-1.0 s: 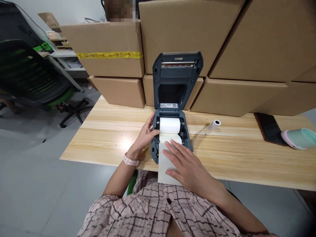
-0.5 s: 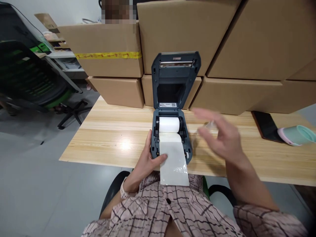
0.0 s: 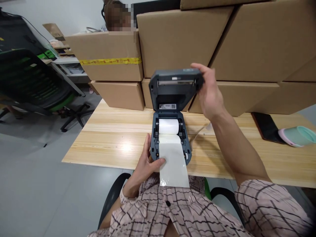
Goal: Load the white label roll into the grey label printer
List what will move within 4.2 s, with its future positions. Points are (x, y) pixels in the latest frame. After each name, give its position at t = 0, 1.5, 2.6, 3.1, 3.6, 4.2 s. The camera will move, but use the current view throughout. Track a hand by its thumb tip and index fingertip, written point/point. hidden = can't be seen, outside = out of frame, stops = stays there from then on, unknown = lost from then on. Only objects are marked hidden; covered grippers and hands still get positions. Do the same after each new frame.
grey label printer with hinged lid: (170, 120) (170, 135) (170, 137) (170, 137) (173, 127) (171, 120)
left hand: (163, 155)/(147, 132) (169, 173)/(162, 190) (158, 162)/(148, 141) (159, 161)/(149, 141) (146, 134)/(148, 118) (158, 131)/(154, 117)
right hand: (214, 73)/(189, 66) (192, 154)/(180, 151) (189, 160)/(190, 139) (188, 160)/(191, 139) (196, 141)/(204, 104) (172, 97)/(173, 72)

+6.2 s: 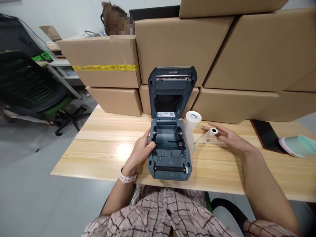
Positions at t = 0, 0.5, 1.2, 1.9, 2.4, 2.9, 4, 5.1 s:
grey label printer with hinged lid: (169, 128) (169, 128) (169, 128) (169, 128) (169, 128) (171, 138) (168, 145) (171, 142)
narrow white label roll: (211, 134) (192, 139) (166, 145) stops
left hand: (153, 144)/(156, 129) (152, 144)/(155, 128) (154, 142)/(155, 128) (158, 140)/(154, 128) (159, 140)/(154, 128) (135, 131)/(138, 119) (160, 184)/(162, 181) (140, 142)/(141, 135)

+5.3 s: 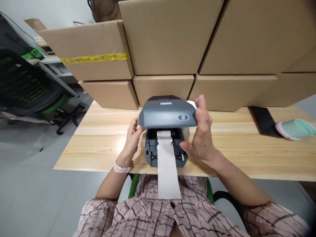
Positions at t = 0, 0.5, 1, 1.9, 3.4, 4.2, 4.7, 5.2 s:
grey label printer with hinged lid: (167, 126) (165, 118) stops
wide white label roll: (192, 105) (192, 105) (192, 105) (192, 105) (192, 105) (202, 103) (163, 124) (163, 126)
narrow white label roll: (164, 134) (164, 134) (164, 134) (164, 135) (204, 114) stops
left hand: (146, 124)/(144, 115) (157, 131)/(151, 116) (157, 132)/(151, 115) (153, 133)/(149, 114) (152, 133)/(143, 113) (152, 133)/(145, 113) stops
right hand: (180, 143)/(199, 108) (172, 72)/(181, 42) (166, 120)/(161, 123) (165, 137)/(154, 130) (201, 114)/(202, 97) (198, 105)/(197, 92) (161, 132)/(156, 120) (160, 133)/(154, 124)

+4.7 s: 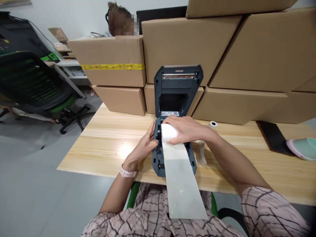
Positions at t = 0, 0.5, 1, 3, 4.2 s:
grey label printer with hinged lid: (173, 127) (173, 127) (173, 127) hidden (174, 144)
left hand: (160, 141)/(154, 120) (160, 140)/(155, 120) (161, 140)/(158, 121) (167, 167)/(149, 140) (158, 180)/(153, 165)
right hand: (170, 140)/(165, 127) (168, 141)/(163, 132) (168, 183)/(165, 162) unknown

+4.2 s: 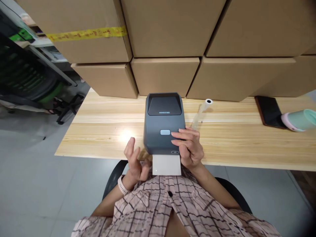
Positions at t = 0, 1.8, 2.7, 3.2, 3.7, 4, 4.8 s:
grey label printer with hinged lid: (165, 124) (165, 125) (165, 107) stops
wide white label roll: (164, 115) (164, 115) (164, 115) (162, 115) (197, 96) (197, 93) (186, 99)
narrow white label roll: (206, 105) (206, 105) (206, 105) (206, 105) hidden hidden (199, 104)
left hand: (149, 158)/(141, 144) (138, 147)/(142, 130) (155, 119)/(148, 101) (148, 123)/(149, 106) unknown
right hand: (182, 144)/(172, 144) (188, 148)/(185, 126) (173, 53)/(196, 4) (158, 123)/(149, 100) (191, 111)/(183, 60) (194, 98)/(196, 71) (196, 102)/(193, 96)

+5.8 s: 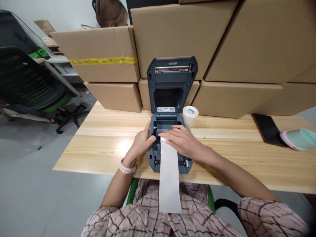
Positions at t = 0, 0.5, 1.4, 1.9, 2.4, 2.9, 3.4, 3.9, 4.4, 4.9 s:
grey label printer with hinged lid: (169, 123) (169, 123) (169, 123) (169, 123) (169, 123) (171, 130) (170, 140) (169, 140) (171, 142) (174, 138)
left hand: (153, 137)/(154, 120) (153, 137)/(154, 119) (159, 135)/(155, 120) (159, 135)/(155, 120) (155, 128)/(154, 120) (132, 122)/(132, 112) (157, 169)/(166, 154) (164, 183)/(164, 179) (159, 196)/(160, 182) (140, 127)/(141, 121)
right hand: (166, 140)/(158, 137) (178, 197)/(162, 161) (181, 211)/(164, 171) (174, 210)/(162, 171) (198, 152)/(197, 113) (220, 105)/(181, 96) (195, 164)/(177, 154) (194, 158)/(175, 153) (175, 175)/(169, 151) (186, 200)/(200, 154)

